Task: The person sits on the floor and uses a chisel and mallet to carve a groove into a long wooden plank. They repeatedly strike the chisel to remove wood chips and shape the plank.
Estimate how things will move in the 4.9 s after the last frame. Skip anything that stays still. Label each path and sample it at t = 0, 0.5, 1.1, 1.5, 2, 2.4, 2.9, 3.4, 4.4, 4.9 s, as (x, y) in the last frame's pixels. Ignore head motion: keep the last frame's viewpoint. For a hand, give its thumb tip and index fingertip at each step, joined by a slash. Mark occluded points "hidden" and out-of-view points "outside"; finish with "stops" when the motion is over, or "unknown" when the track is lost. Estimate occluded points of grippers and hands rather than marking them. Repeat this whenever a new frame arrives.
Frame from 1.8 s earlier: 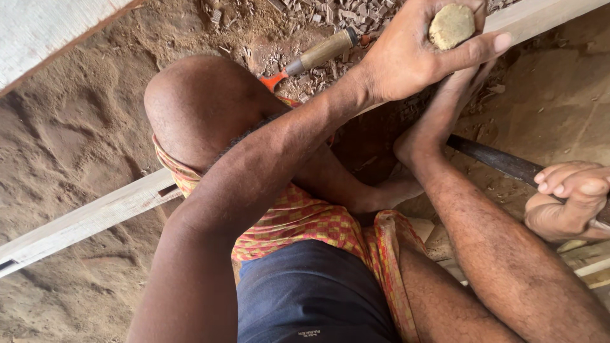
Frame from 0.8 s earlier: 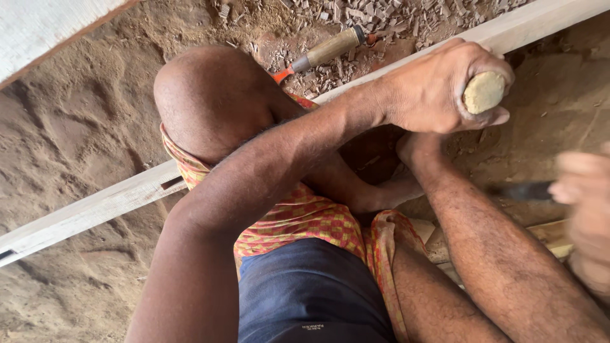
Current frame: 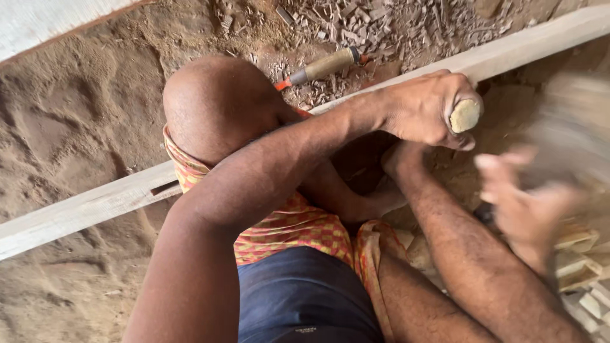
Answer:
chisel with yellow wooden handle: (464, 115) (448, 126) (495, 94) (462, 109) (462, 107) (463, 102) hidden hidden (431, 134) (445, 109)
iron adze hammer with dark handle: (558, 152) (515, 148) (535, 201) (490, 190) (488, 189) (491, 185) (492, 153) (505, 156) (465, 154) (471, 157)
left hand: (456, 149)/(467, 114) (444, 145)/(452, 123) (507, 126)/(495, 110) (481, 140)/(479, 119) (484, 136)/(468, 120) (484, 134)/(466, 120) (446, 146)/(464, 135) (442, 145)/(465, 128) (456, 132)/(455, 126) (453, 118)/(455, 122)
right hand: (407, 114)/(401, 117) (409, 115)/(400, 112) (416, 117)/(402, 107) (422, 133)/(410, 114) (427, 125)/(411, 108) (553, 197)/(527, 205) (467, 178)/(482, 164) (451, 159)/(458, 137) (486, 175)/(481, 176) (445, 116)/(439, 129)

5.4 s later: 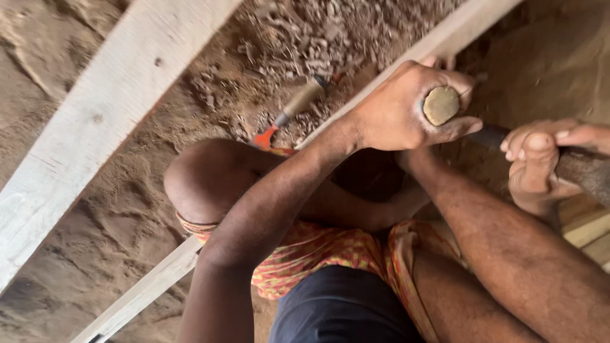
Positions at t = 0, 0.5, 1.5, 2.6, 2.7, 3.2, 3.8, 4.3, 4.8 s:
chisel with yellow wooden handle: (441, 105) (445, 105) (446, 72) (439, 103) (447, 96) (433, 100) (417, 86) (429, 72) (430, 62)
iron adze hammer with dark handle: (558, 160) (501, 145) (494, 137) (544, 167) (547, 127) (554, 178) (534, 194) (519, 117) (563, 169)
left hand: (467, 127)/(446, 115) (470, 128)/(446, 115) (470, 116)/(463, 103) (442, 125)/(445, 98) (451, 117)/(457, 86) (448, 122)/(443, 110) (418, 109)/(415, 92) (438, 92)/(438, 73) (434, 69)/(437, 52)
right hand: (538, 143)/(559, 139) (546, 160)/(549, 151) (403, 107)/(405, 109) (387, 119)/(397, 105) (385, 120)/(394, 110) (389, 109)/(397, 105) (401, 86)/(402, 87) (467, 143)/(493, 132) (537, 147)/(571, 150)

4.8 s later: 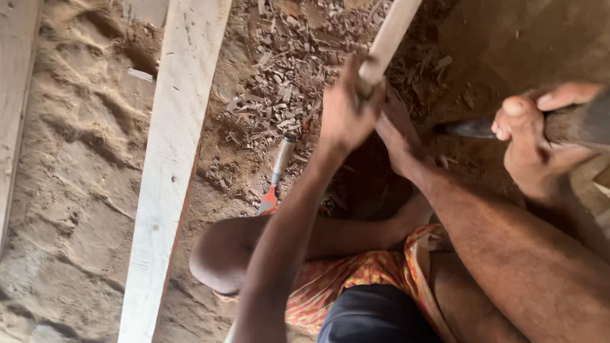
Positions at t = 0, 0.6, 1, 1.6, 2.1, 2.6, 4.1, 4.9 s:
chisel with yellow wooden handle: (366, 84) (335, 141) (253, 183) (327, 148) (313, 141) (331, 143) (336, 134) (336, 134)
iron adze hammer with dark handle: (553, 127) (523, 144) (483, 134) (485, 136) (484, 137) (502, 131) (451, 115) (416, 183)
wide pale wooden plank: (160, 205) (160, 205) (160, 205) (160, 205) (160, 205) (160, 205) hidden (195, 217)
left hand: (372, 88)/(369, 72) (392, 80)/(376, 74) (306, 146)/(301, 145) (358, 145)/(345, 133) (353, 142)/(336, 143) (372, 144)/(351, 146) unknown
right hand: (516, 112)/(549, 105) (374, 98)/(382, 83) (369, 105)/(378, 88) (367, 91)/(384, 72) (370, 97)/(381, 79) (380, 114)/(371, 115) (348, 106)/(375, 71) (387, 160)/(391, 72)

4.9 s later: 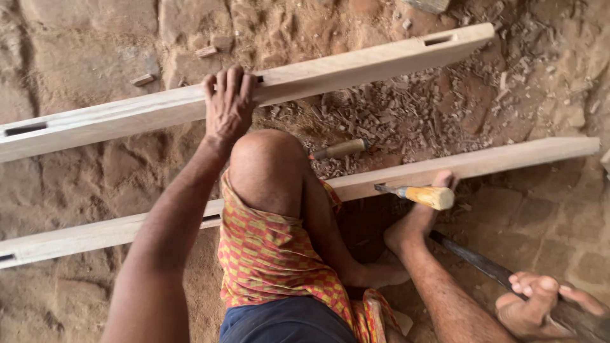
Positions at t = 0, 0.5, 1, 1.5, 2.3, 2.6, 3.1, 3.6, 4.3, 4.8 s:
chisel with yellow wooden handle: (417, 194) (417, 194) (417, 194) (417, 194) (364, 217) (356, 223) (353, 210) (357, 219) (311, 154) (327, 153)
iron adze hammer with dark handle: (500, 275) (496, 271) (492, 268) (489, 265) (511, 303) (516, 315) (527, 314) (518, 313) (512, 331) (505, 331)
wide pale wooden plank: (186, 107) (158, 109) (160, 101) (235, 95) stops
left hand: (256, 103)/(254, 76) (263, 91)/(260, 57) (256, 79)/(259, 54) (433, 197)/(441, 149) (386, 244)/(384, 239) (390, 232)/(382, 232) (389, 201)/(377, 201) (385, 235)/(375, 224) (371, 192)/(373, 178) (363, 182)/(372, 179)
right hand: (527, 247)/(547, 203) (423, 167)/(422, 156) (424, 164)/(417, 153) (448, 187)/(429, 173) (444, 182)/(441, 174) (453, 178)/(444, 171) (440, 188)/(449, 183) (450, 190)/(450, 185) (447, 187)/(441, 186) (470, 209)/(445, 185)

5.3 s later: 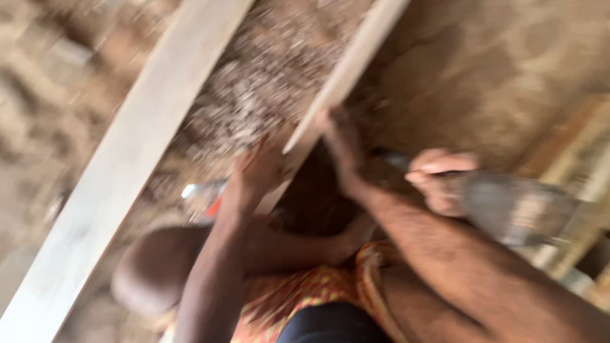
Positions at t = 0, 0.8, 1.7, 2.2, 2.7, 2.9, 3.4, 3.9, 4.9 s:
chisel with yellow wooden handle: (210, 189) (305, 135) hidden hidden (331, 123) (319, 142) (315, 129) (290, 194) (315, 124)
iron adze hammer with dark handle: (477, 195) (438, 161) (394, 153) (386, 144) (453, 156) (376, 128) (370, 113) (440, 145) (436, 183)
left hand: (289, 164)/(289, 139) (341, 144)/(321, 145) (326, 181)/(325, 167) (333, 168)/(326, 146) (343, 141)/(335, 119) (334, 159)/(327, 137) (330, 139)/(328, 126) (325, 153)/(324, 139) (326, 110)/(325, 109)
right hand: (326, 115)/(325, 104) (340, 130)/(334, 132) (340, 111)/(330, 107) (342, 120)/(334, 113) (326, 135)/(329, 135) (357, 167)/(369, 155) (351, 156)/(363, 138) (405, 135)/(420, 126) (413, 161)/(414, 159)

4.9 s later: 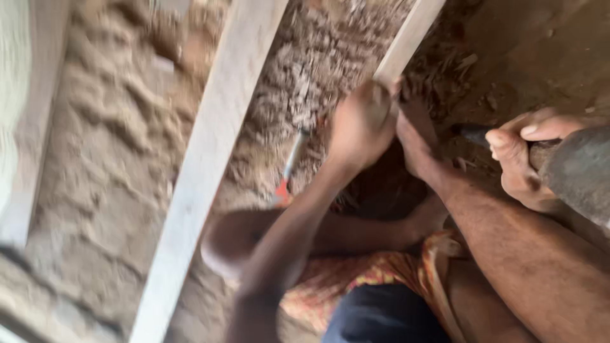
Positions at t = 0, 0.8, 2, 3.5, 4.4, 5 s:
chisel with yellow wooden handle: (379, 97) (388, 73) (270, 178) (332, 138) (390, 115) (424, 79)
iron adze hammer with dark handle: (553, 160) (556, 157) (573, 156) (519, 138) (545, 115) (533, 72)
left hand: (391, 81)/(390, 78) (401, 72)/(389, 51) (341, 153)/(342, 143) (365, 136)/(350, 141) (406, 138)/(408, 125) (431, 105)/(434, 76)
right hand: (518, 132)/(520, 128) (518, 134)/(503, 135) (436, 102)/(421, 79) (401, 87)/(417, 70) (410, 100)/(417, 86) (492, 88)/(497, 73)

